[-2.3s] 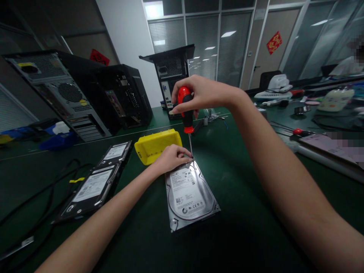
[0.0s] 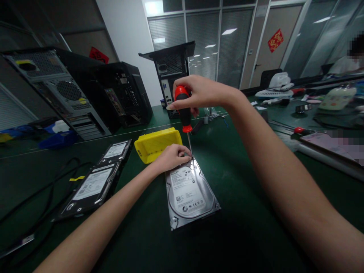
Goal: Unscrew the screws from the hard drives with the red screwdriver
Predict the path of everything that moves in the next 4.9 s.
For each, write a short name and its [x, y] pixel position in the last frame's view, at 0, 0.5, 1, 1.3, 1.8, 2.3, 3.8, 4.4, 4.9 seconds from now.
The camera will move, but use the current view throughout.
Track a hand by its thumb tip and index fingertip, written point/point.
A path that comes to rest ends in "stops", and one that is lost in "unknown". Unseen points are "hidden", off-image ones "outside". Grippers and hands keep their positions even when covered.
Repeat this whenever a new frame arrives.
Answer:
red and black screwdriver: [185, 117] [186, 116] [188, 116] [187, 116] [188, 116] [188, 115] [188, 115] [186, 118] [169, 127]
left hand: [190, 158]/[191, 158] [190, 158]/[191, 158] [191, 158]/[192, 158] [191, 158]/[192, 159] [193, 159]/[192, 159] [183, 161]/[182, 163] [188, 165]/[189, 164] [170, 174]/[176, 172] [156, 191]/[166, 186]
right hand: [171, 112]/[177, 102] [174, 107]/[178, 101] [174, 108]/[179, 101] [174, 110]/[178, 103] [175, 109]/[179, 103] [175, 107]/[179, 100] [176, 108]/[178, 101] [174, 111]/[175, 102] [155, 116]/[153, 108]

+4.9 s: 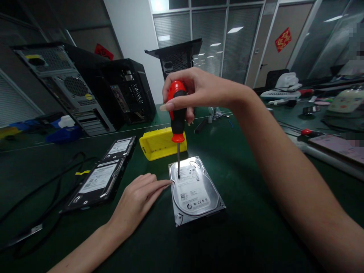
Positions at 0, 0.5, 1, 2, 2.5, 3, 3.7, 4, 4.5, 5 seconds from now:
red and black screwdriver: [178, 124] [179, 124] [179, 125] [175, 125] [167, 130] [167, 131] [164, 133] [159, 134] [152, 136] [149, 136]
left hand: [161, 187]/[171, 182] [162, 187]/[172, 182] [163, 186]/[172, 183] [164, 189]/[169, 179] [165, 187]/[167, 185] [165, 186]/[167, 184] [168, 185]/[170, 183] [169, 183]/[170, 183] [169, 185]/[169, 182] [183, 238]/[172, 173]
right hand: [166, 111]/[162, 104] [167, 113]/[166, 107] [167, 114]/[164, 106] [165, 112]/[166, 112] [158, 120]/[154, 112] [156, 122]/[155, 113] [150, 125]/[148, 113] [142, 126]/[143, 113] [133, 118]/[132, 115] [132, 112]/[123, 112]

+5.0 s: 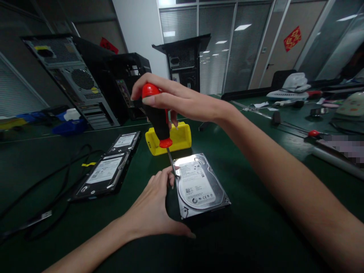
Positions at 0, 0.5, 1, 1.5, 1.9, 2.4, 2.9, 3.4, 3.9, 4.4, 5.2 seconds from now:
red and black screwdriver: [161, 127] [163, 123] [174, 117] [174, 117] [174, 117] [173, 117] [174, 117] [176, 118] [176, 118] [179, 116] [176, 117]
silver hard drive: [199, 184] [199, 177] [201, 166] stops
left hand: [188, 230]/[177, 168] [196, 209]/[182, 164] [199, 192]/[184, 156] [189, 179]/[181, 158] [179, 166]/[178, 164] [183, 167]/[181, 162] [181, 169]/[181, 162] [181, 167]/[182, 162] stops
right hand: [147, 102]/[137, 102] [150, 102]/[143, 98] [168, 96]/[158, 89] [163, 95]/[160, 92] [164, 95]/[161, 92] [156, 105]/[159, 90] [163, 98]/[158, 92] [164, 87]/[158, 95] [166, 88]/[161, 95] [165, 91]/[167, 96] [166, 99]/[158, 88]

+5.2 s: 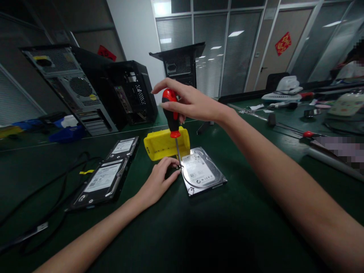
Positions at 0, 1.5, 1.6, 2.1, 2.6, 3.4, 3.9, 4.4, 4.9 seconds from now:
right hand: [164, 106]/[156, 96] [154, 111]/[158, 97] [153, 111]/[157, 98] [162, 109]/[154, 99] [152, 98]/[157, 94] [154, 92]/[158, 101] [154, 88]/[157, 100] [149, 92]/[156, 105] [154, 85]/[157, 104]

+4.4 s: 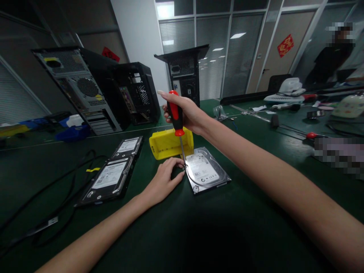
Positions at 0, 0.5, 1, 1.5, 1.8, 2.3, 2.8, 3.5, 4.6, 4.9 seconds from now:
right hand: [159, 92]/[164, 105] [164, 86]/[165, 103] [162, 90]/[159, 104] [162, 90]/[162, 105] [166, 86]/[163, 103] [166, 89]/[160, 103] [163, 88]/[160, 105] [163, 89]/[168, 105] [163, 90]/[157, 100] [164, 89]/[160, 103]

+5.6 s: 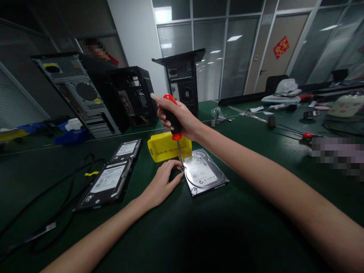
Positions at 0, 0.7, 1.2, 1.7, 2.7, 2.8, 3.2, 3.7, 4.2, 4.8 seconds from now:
right hand: [156, 95]/[161, 110] [153, 103]/[152, 107] [159, 97]/[151, 105] [156, 99]/[160, 103] [168, 89]/[152, 98] [166, 91]/[151, 100] [152, 101]/[158, 103] [159, 96]/[152, 108] [157, 97]/[158, 103] [156, 99]/[158, 103]

